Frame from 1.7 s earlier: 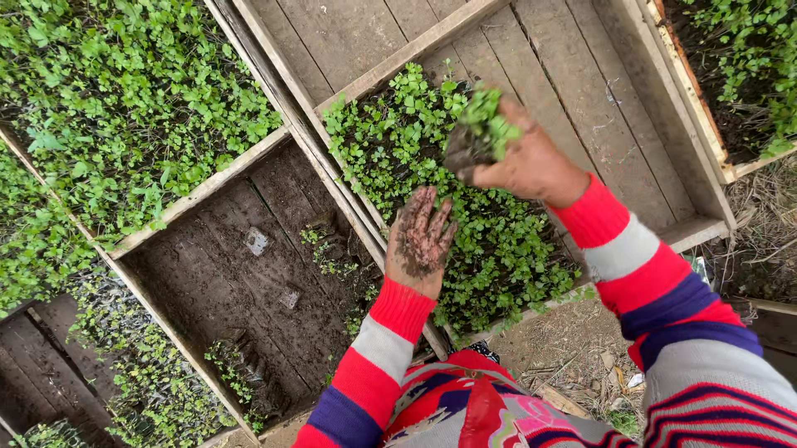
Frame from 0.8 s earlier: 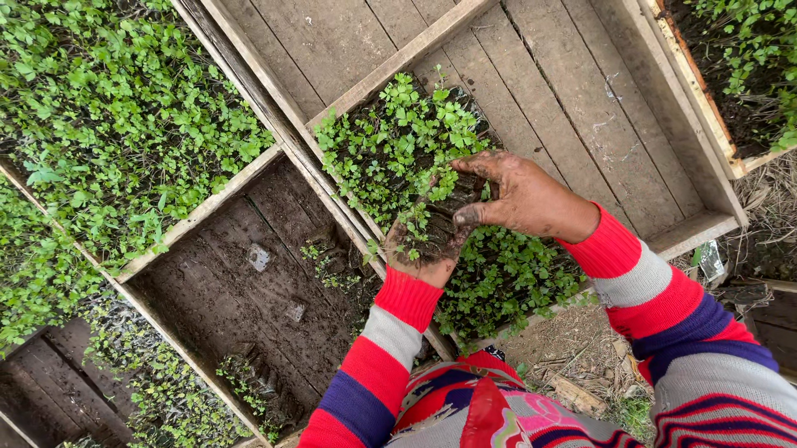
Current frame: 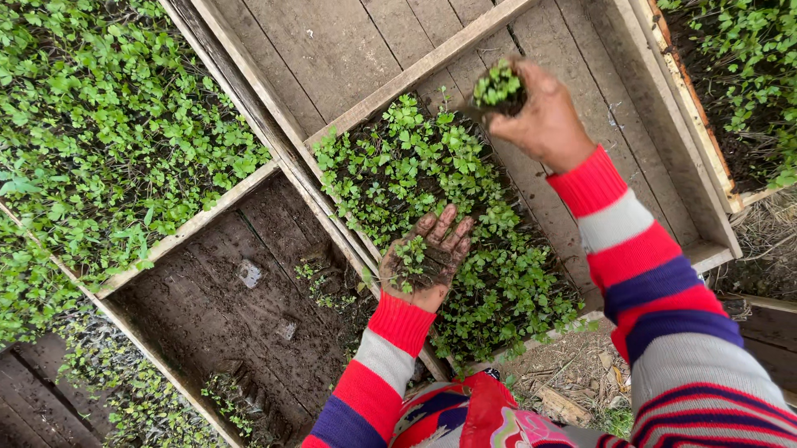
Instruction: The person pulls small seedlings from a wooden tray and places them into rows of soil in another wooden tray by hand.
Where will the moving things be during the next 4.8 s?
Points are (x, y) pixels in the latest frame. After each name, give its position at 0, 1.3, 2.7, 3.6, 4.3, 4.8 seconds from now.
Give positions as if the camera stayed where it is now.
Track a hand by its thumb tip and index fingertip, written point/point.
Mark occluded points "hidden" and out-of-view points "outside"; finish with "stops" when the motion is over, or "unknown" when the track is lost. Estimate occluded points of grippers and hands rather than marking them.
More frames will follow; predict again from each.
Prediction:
leafy seedling bunch with soil plugs: (501, 90) (445, 104) (432, 108) stops
small seedling clump with soil: (413, 264) (394, 273) (365, 235) (363, 260) (355, 288) (359, 343)
left hand: (406, 248)/(433, 226) (380, 263)/(400, 243) (334, 244)/(361, 225) (342, 272)/(345, 263) (346, 287)/(344, 268) (322, 363)/(330, 338)
right hand: (477, 123)/(488, 84) (447, 99)/(442, 100) (395, 257)/(395, 251) (460, 91)/(437, 87) (352, 331)/(352, 292) (318, 410)/(334, 350)

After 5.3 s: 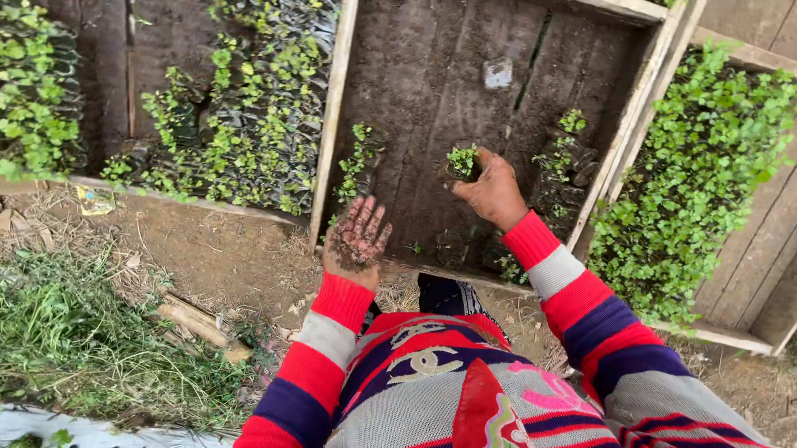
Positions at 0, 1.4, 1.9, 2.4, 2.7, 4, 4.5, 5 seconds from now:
small seedling clump with soil: (462, 163) (364, 88) (363, 100) (356, 88) stops
right hand: (444, 190)/(460, 160) (388, 127)/(378, 105) (353, 114)/(336, 102) (106, 58)/(111, 21) (114, 70)/(122, 11) unknown

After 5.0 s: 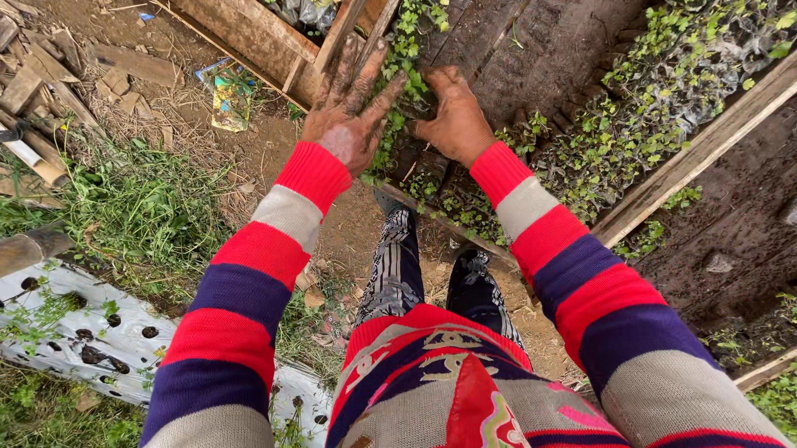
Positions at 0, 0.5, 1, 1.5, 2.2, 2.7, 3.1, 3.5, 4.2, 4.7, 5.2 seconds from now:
leafy seedling bunch with soil plugs: (405, 106) (412, 102) (494, 184) (611, 285) outside outside outside outside outside outside outside
left hand: (382, 129)/(407, 82) (363, 211)/(359, 195) (451, 167)/(476, 159) (576, 255)/(614, 244) outside (752, 357)/(781, 374) outside (756, 334)/(768, 347) outside outside/(778, 332) (775, 334)/(761, 322)
right hand: (412, 130)/(418, 79) (418, 123)/(429, 80) (482, 193)/(491, 179) (636, 263)/(622, 254) outside outside/(695, 447) outside outside outside (790, 434)/outside (792, 439)/(794, 409)

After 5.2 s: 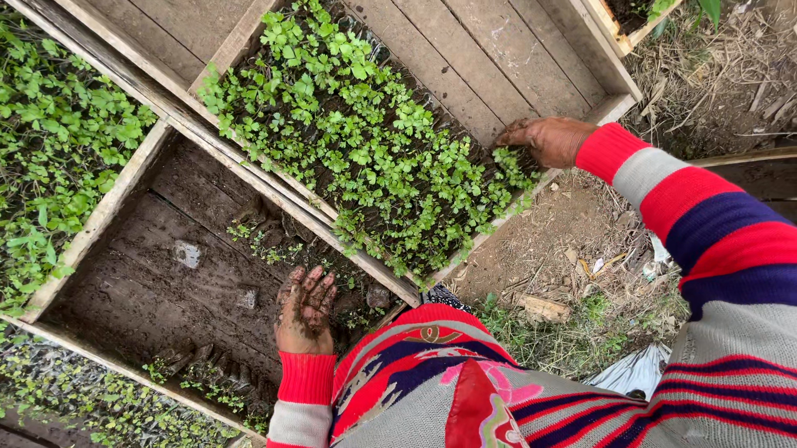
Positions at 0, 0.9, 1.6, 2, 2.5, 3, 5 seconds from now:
leafy seedling bunch with soil plugs: hidden hidden outside outside outside outside (488, 130)
left hand: (296, 294)/(304, 279) (289, 325)/(290, 318) outside outside outside outside unknown
right hand: (538, 165)/(501, 150) (394, 117)/(390, 95) outside outside outside outside (507, 136)/(470, 111)

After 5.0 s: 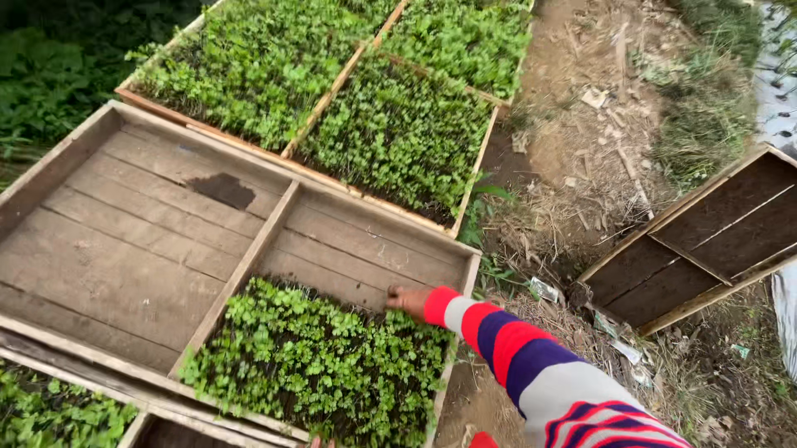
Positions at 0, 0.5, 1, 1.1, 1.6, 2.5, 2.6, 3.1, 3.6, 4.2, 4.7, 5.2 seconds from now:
right hand: (412, 317)/(379, 312) (403, 315)/(405, 310) (402, 320)/(398, 311) (396, 314)/(401, 311) (267, 313)/(272, 306) outside outside outside outside outside outside outside

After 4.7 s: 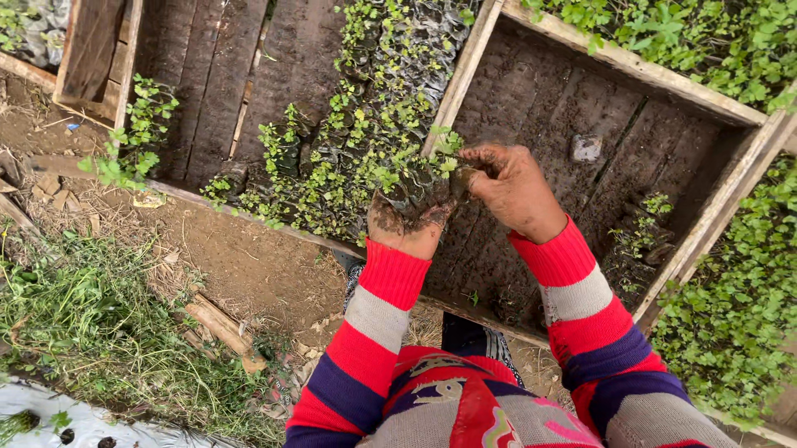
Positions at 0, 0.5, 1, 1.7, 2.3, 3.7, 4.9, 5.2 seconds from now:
seedling bunch in small plastic sleeves: (417, 182) (482, 195) (535, 216) (527, 262) (511, 237) (429, 219) (230, 255) (201, 244)
single small seedling plug: hidden hidden hidden hidden hidden (511, 159) (173, 87) (177, 87)
left hand: (398, 187)/(414, 157) (441, 194)/(475, 179) (518, 198)/(554, 190) (497, 232)/(536, 237) (507, 215)/(548, 209) (398, 220)/(425, 203) (210, 273)/(227, 234) (176, 273)/(197, 220)
right hand: (469, 181)/(459, 168) (535, 200)/(527, 184) (587, 220)/(587, 207) (602, 272)/(579, 254) (596, 248)/(591, 243) (518, 181)/(516, 187) (185, 94)/(177, 94) (188, 90)/(184, 84)

